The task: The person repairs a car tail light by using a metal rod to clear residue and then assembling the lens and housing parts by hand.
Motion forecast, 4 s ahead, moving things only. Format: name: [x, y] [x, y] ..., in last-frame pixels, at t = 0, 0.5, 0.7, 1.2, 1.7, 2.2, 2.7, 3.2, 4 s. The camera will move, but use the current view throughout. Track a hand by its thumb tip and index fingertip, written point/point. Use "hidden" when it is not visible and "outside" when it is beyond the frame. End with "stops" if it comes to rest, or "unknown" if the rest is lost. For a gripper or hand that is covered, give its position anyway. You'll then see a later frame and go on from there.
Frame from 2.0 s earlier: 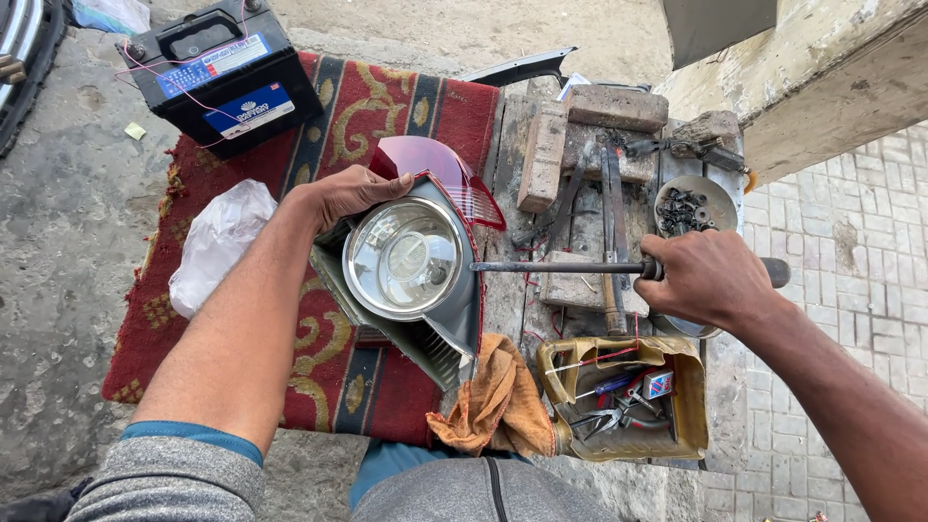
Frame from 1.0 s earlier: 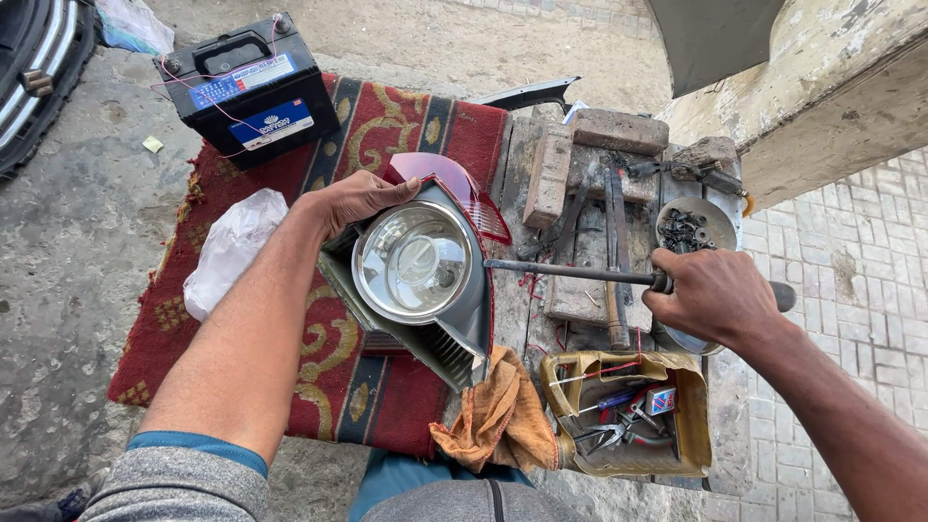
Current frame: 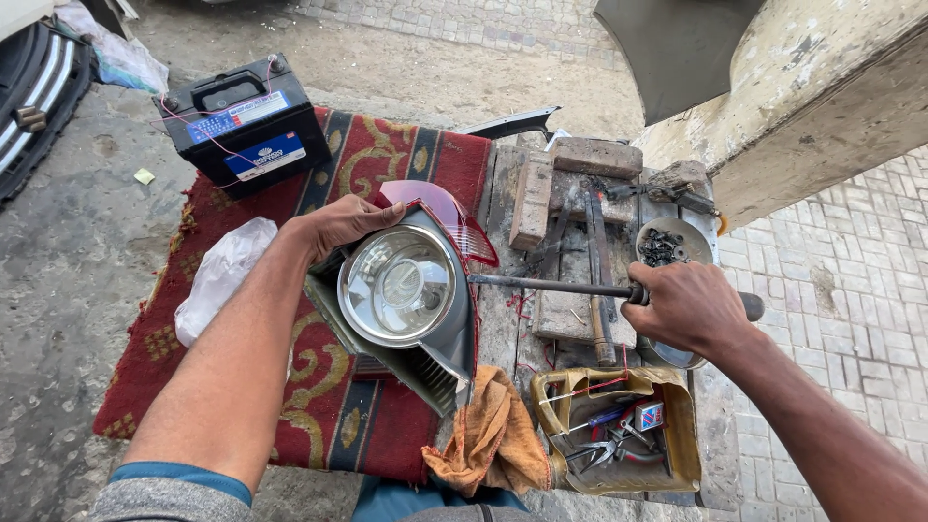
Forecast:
left hand: [409, 210]/[401, 227] [412, 213]/[403, 227] [407, 211]/[399, 228] [407, 208]/[386, 243] [407, 202]/[391, 237] [399, 197]/[391, 222] [395, 198]/[383, 224] stops
right hand: [632, 308]/[642, 302] [634, 306]/[643, 303] [633, 305]/[640, 304] [635, 302]/[659, 295] [640, 304]/[661, 301] [637, 315]/[647, 305] [636, 311]/[651, 301] stops

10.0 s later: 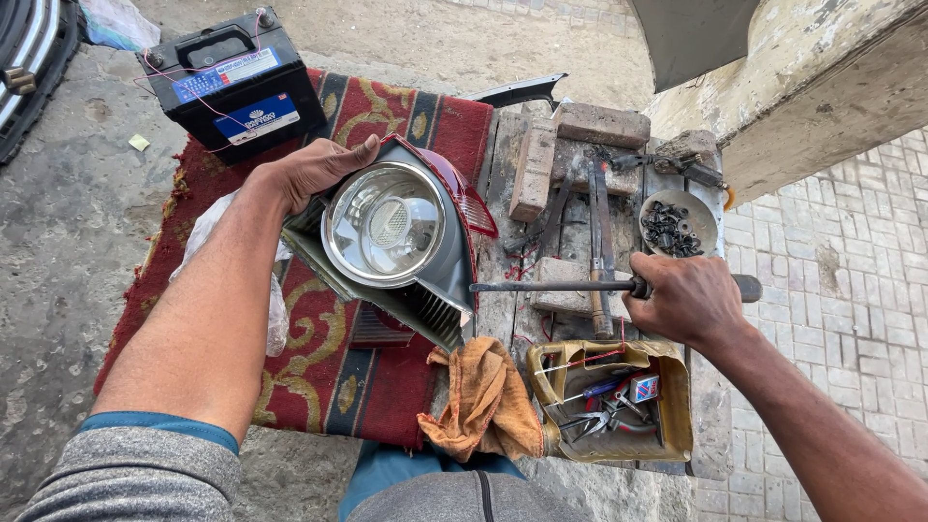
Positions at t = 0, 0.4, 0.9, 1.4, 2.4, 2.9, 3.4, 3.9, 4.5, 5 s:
car tail light housing with round chrome reflector: [389, 236] [388, 235] [389, 234] [387, 234] [387, 233] [385, 234] [387, 256] [392, 252] [449, 265] [476, 224]
metal rod with wooden handle: [615, 286] [614, 287] [615, 285] [615, 284] [610, 275] [613, 266] [591, 227] [580, 237] [583, 220] [583, 220]
left hand: [388, 142]/[370, 185] [383, 142]/[368, 180] [386, 140]/[366, 183] [384, 140]/[367, 179] [381, 136]/[361, 178] [383, 137]/[355, 181] [379, 158]/[370, 190] [396, 150]/[390, 181] [462, 175]/[450, 192] [410, 159]/[410, 179]
right hand: [628, 297]/[647, 288] [627, 299]/[646, 288] [627, 299]/[648, 287] [627, 295]/[648, 285] [628, 290]/[647, 280] [628, 283]/[649, 276] [566, 257]/[579, 249] [561, 261]/[579, 263] [511, 223]/[495, 220] [548, 198]/[526, 207]

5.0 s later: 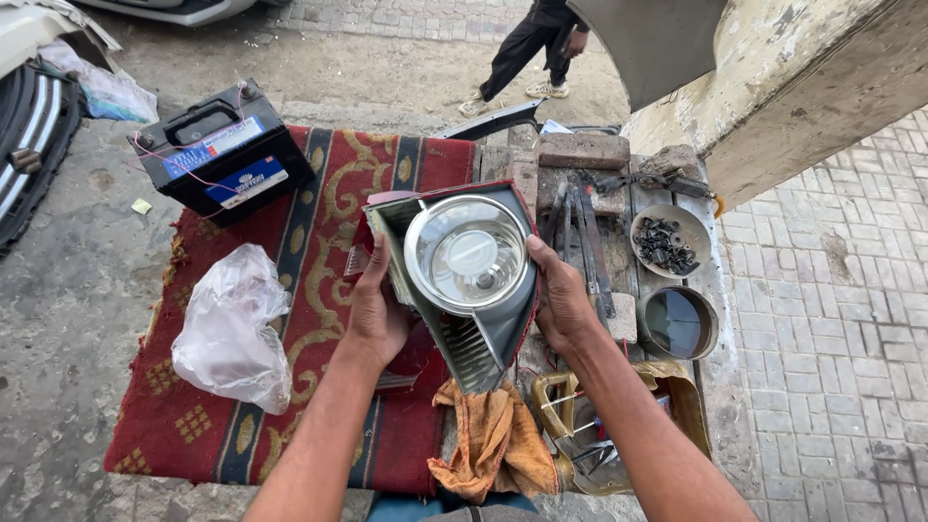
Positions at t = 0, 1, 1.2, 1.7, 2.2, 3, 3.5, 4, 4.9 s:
car tail light housing with round chrome reflector: [460, 273] [411, 282] [408, 281] [403, 279] [396, 281] [395, 281] [399, 285] stops
metal rod with dark handle: [590, 265] [600, 273] [601, 272] [605, 256] [598, 275] [594, 274] [594, 274] [594, 277] [597, 283]
left hand: [385, 223]/[392, 234] [359, 238]/[376, 232] [356, 238]/[375, 233] [357, 230]/[373, 227] [350, 231]/[364, 230] [349, 232]/[360, 235] [350, 235]/[362, 237] [347, 240]/[356, 243] [352, 236]/[365, 240]
right hand: [528, 241]/[509, 249] [596, 298]/[600, 302] [598, 290]/[604, 290] [620, 278]/[619, 259] [623, 295]/[626, 275] [622, 290]/[625, 269] [622, 288]/[627, 268] [622, 291]/[626, 270] [622, 297]/[628, 276]

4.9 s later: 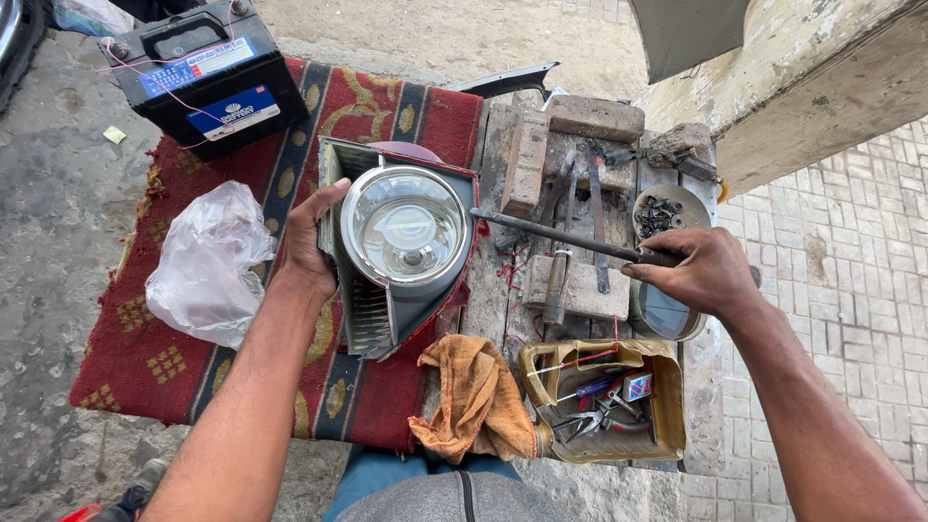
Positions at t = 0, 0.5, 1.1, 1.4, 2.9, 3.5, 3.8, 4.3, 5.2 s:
car tail light housing with round chrome reflector: [397, 244] [397, 242] [400, 241] [398, 242] [401, 237] [397, 223] [403, 218] [411, 206] [407, 206]
metal rod with dark handle: [615, 249] [621, 249] [618, 257] [618, 257] [622, 263] [626, 299] [618, 317] [629, 306] [613, 316]
left hand: [353, 177]/[366, 183] [351, 175]/[366, 180] [354, 174]/[369, 177] [352, 176]/[364, 181] [360, 171]/[372, 179] [350, 149]/[375, 164] [358, 148]/[379, 158] stops
right hand: [627, 271]/[636, 250] [633, 267]/[640, 244] [637, 277]/[641, 254] [633, 276]/[640, 255] [639, 284]/[645, 264] [633, 325]/[647, 306] [634, 341]/[640, 320] [637, 323]/[651, 314] [627, 334]/[636, 324]

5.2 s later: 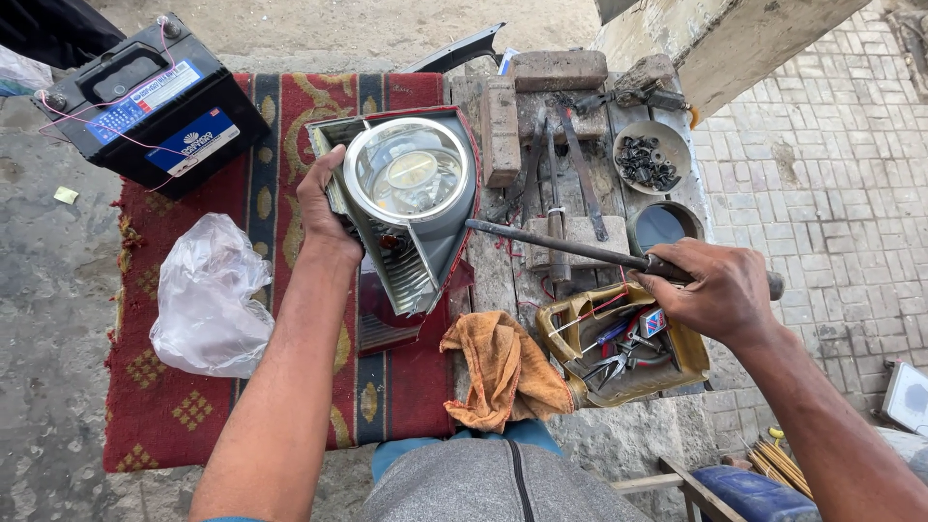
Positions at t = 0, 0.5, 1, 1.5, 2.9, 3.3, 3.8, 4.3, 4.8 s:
car tail light housing with round chrome reflector: [402, 197] [401, 192] [402, 187] [402, 184] [394, 187] [386, 183] stops
metal rod with dark handle: [625, 260] [616, 271] [615, 269] [617, 267] [611, 257] [606, 251] [604, 258] [598, 265] [607, 261]
left hand: [342, 148]/[365, 149] [343, 144]/[365, 146] [344, 141]/[364, 146] [347, 142]/[361, 144] [340, 144]/[351, 148] [332, 141]/[347, 139] [332, 140]/[346, 140] [334, 140]/[348, 136] [339, 140]/[354, 140]
right hand: [642, 273]/[649, 261] [635, 285]/[641, 272] [638, 280]/[635, 263] [638, 278]/[637, 264] [633, 276]/[631, 254] [631, 270]/[629, 250] [630, 276]/[627, 253] [627, 283]/[625, 258] [636, 281]/[633, 261]

